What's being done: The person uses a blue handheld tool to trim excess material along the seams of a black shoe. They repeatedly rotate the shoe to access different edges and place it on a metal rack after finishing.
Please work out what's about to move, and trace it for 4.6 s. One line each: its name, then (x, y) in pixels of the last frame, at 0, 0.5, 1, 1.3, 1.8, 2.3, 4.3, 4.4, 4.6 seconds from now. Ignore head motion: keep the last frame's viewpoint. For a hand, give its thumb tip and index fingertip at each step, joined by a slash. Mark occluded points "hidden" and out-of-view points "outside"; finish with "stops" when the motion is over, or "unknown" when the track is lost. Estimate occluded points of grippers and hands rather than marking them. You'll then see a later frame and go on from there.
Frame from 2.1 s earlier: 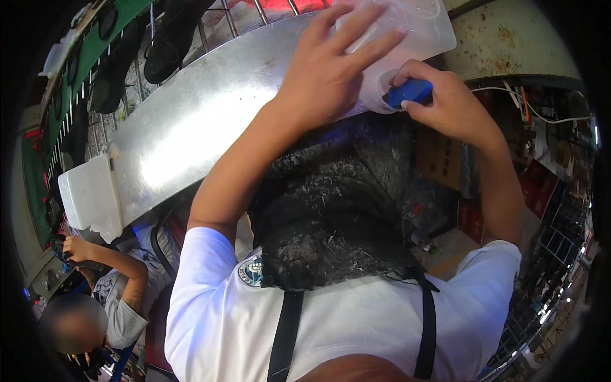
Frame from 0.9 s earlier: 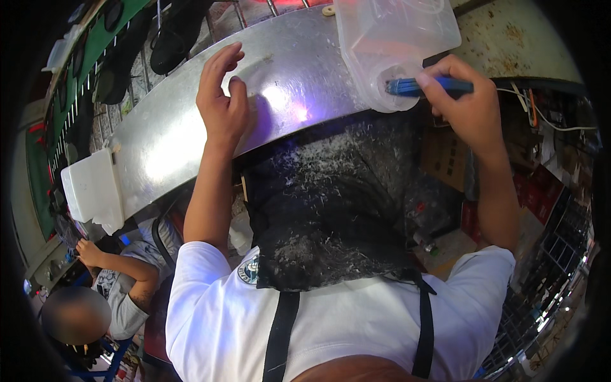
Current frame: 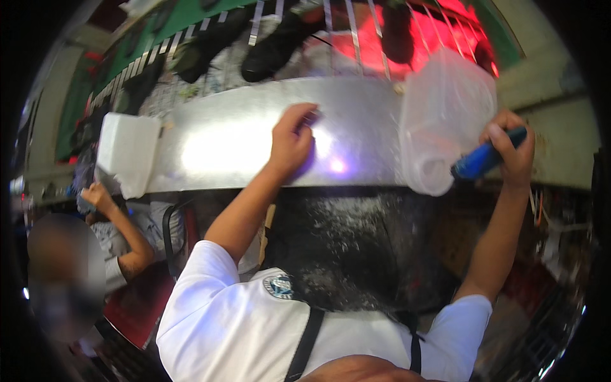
blue handheld brush tool: (488, 155) (492, 148) (495, 148) (495, 150) (497, 154) (496, 153) (507, 156) (510, 159) (507, 164)
left hand: (303, 128)/(314, 107) (311, 129)/(322, 108) (306, 103)/(315, 82) (318, 118)/(331, 100) (328, 123)/(337, 106) (331, 126)/(341, 109) (182, 35)/(172, 24) (183, 41)/(171, 28) (180, 76)/(166, 48)
right hand: (491, 127)/(493, 137) (495, 118)/(501, 130) (497, 116)/(503, 129) (497, 118)/(503, 131) (500, 122)/(505, 135) (500, 121)/(504, 135) (512, 127)/(514, 138) (514, 128)/(516, 140) (511, 134)/(513, 144)

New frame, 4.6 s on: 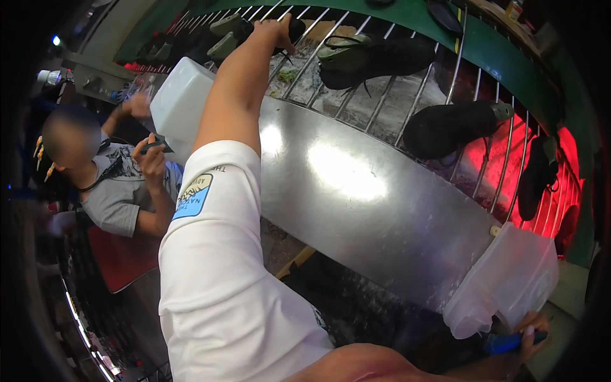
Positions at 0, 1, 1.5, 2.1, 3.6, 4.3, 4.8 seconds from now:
blue handheld brush tool: (513, 342) (492, 334) (475, 327) (475, 324) (474, 325) (424, 321) (395, 308)
black mesh shoe: (250, 33) (419, 335) (380, 215) (345, 297) (422, 280) (364, 271) (361, 267)
left hand: (291, 51)/(290, 11) (413, 230)/(423, 142) (343, 238)/(379, 205) (344, 306)/(358, 314) (412, 208)/(422, 178) (364, 261)/(374, 265) (363, 263)/(374, 269)
right hand: (531, 326)/(527, 329) (512, 331)/(506, 324) (479, 326)/(484, 318) (478, 325)/(485, 316) (472, 326)/(481, 316) (443, 327)/(436, 313) (395, 326)/(399, 303)

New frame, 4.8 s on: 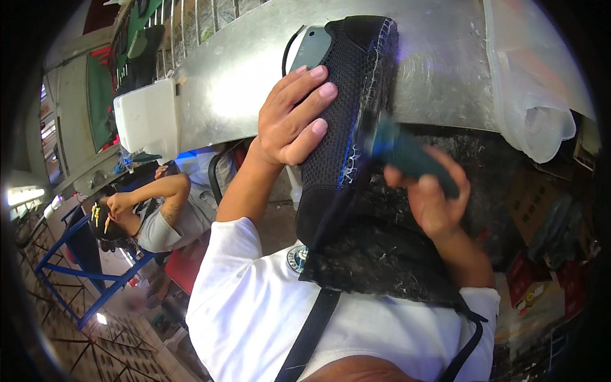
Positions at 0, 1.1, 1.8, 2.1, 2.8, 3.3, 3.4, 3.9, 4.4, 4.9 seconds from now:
blue handheld brush tool: (411, 156) (444, 105) (447, 117) (442, 172) (452, 213) (465, 163) (467, 147) (458, 218) (457, 232) (471, 222)
black mesh shoe: (346, 129) (342, 121) (350, 126) (356, 129) (369, 145) (374, 141) (375, 142) (374, 150) (373, 152) (374, 157)
left hand: (325, 120)/(323, 114) (313, 126)/(323, 114) (323, 125)/(329, 121) (329, 120)/(337, 115) (349, 116)/(368, 125) (351, 119)/(378, 131) (352, 120)/(379, 132) (356, 117)/(380, 125) (354, 109)/(381, 116) (355, 107)/(375, 101)
right hand: (426, 183)/(415, 146) (433, 110)/(444, 89) (448, 125)/(447, 94) (440, 191)/(439, 172) (458, 227)/(452, 200) (468, 174)/(457, 151) (469, 158)/(460, 136) (464, 237)/(459, 208) (456, 247)/(459, 216) (474, 234)/(473, 203)

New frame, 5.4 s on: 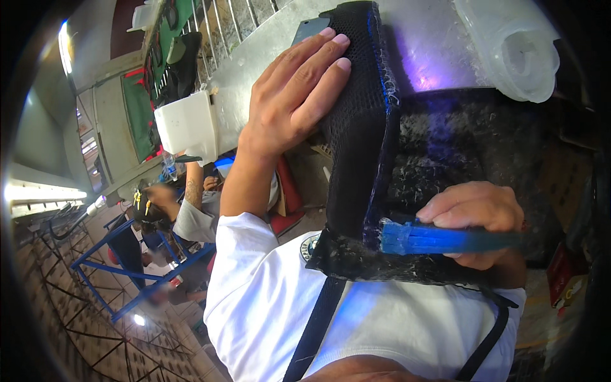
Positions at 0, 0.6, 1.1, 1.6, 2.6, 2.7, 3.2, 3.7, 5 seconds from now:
blue handheld brush tool: (447, 240) (493, 187) (492, 193) (545, 221) hidden hidden (485, 55) hidden (551, 76)
black mesh shoe: (361, 129) (366, 103) (371, 98) (388, 63) outside outside outside (348, 4) (340, 9)
left hand: (336, 81)/(345, 59) (331, 69)/(340, 30) (343, 68)/(349, 21) (348, 50)/outside (337, 19)/outside (332, 34)/outside (318, 47)/outside (317, 61)/outside (348, 80)/outside
right hand: (451, 246)/(449, 205) (492, 210)/(483, 152) (481, 218)/(483, 162) (521, 225)/(558, 169) unknown

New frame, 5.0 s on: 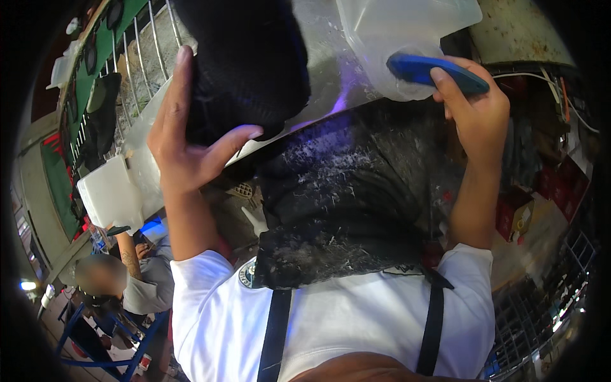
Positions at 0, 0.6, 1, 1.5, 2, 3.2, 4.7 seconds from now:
blue handheld brush tool: (437, 73) (443, 114) (371, 50) (395, 121) (416, 44) (403, 159) (403, 81)
black mesh shoe: (246, 65) (234, 99) (259, 120) (255, 133) (266, 137) (270, 143) (249, 117)
left hand: (257, 129)/(192, 58) (222, 128)/(190, 43) (230, 147)/(217, 41) (224, 171)/(214, 57) (230, 204)/(224, 83) (242, 157)/(228, 50) (212, 76)/(221, 10)
right hand: (434, 76)/(438, 66) (460, 107)/(446, 94) (408, 92)/(372, 52) (404, 157)/(404, 95) (444, 68)/(417, 25) (407, 176)/(410, 130) (425, 116)/(401, 60)

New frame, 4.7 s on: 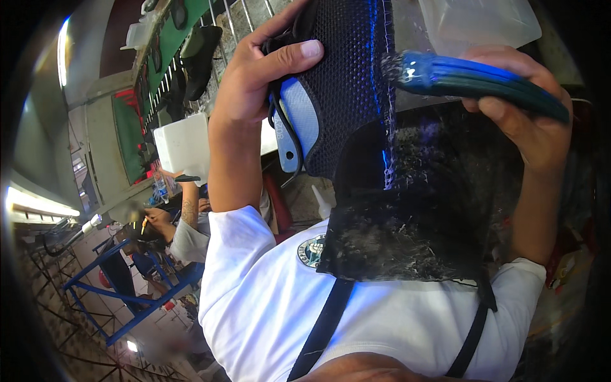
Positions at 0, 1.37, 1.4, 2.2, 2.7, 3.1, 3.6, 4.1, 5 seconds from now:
blue handheld brush tool: (477, 81) (493, 139) (495, 136) (507, 86) (505, 58) (478, 55) (488, 82) (463, 65) (535, 33)
black mesh shoe: (344, 91) (344, 87) (344, 84) (350, 94) (355, 104) (349, 125) (374, 133) (370, 136) (359, 126)
left hand: (317, 48)/outside (285, 33)/(303, 26) (284, 34)/(303, 27) (303, 108)/(341, 110) (324, 125)/(363, 128) (346, 151)/(381, 161) (377, 143)/(410, 165) (387, 144)/(396, 181) (356, 171)/(343, 173)
right hand: (494, 115)/(476, 63) (505, 147)/(481, 101) (504, 142)/(480, 96) (516, 53)/(494, 14) (402, 138)/(398, 98) (464, 155)/(459, 124) (505, 112)/(495, 86) (491, 82)/(484, 52) (533, 50)/(533, 23)

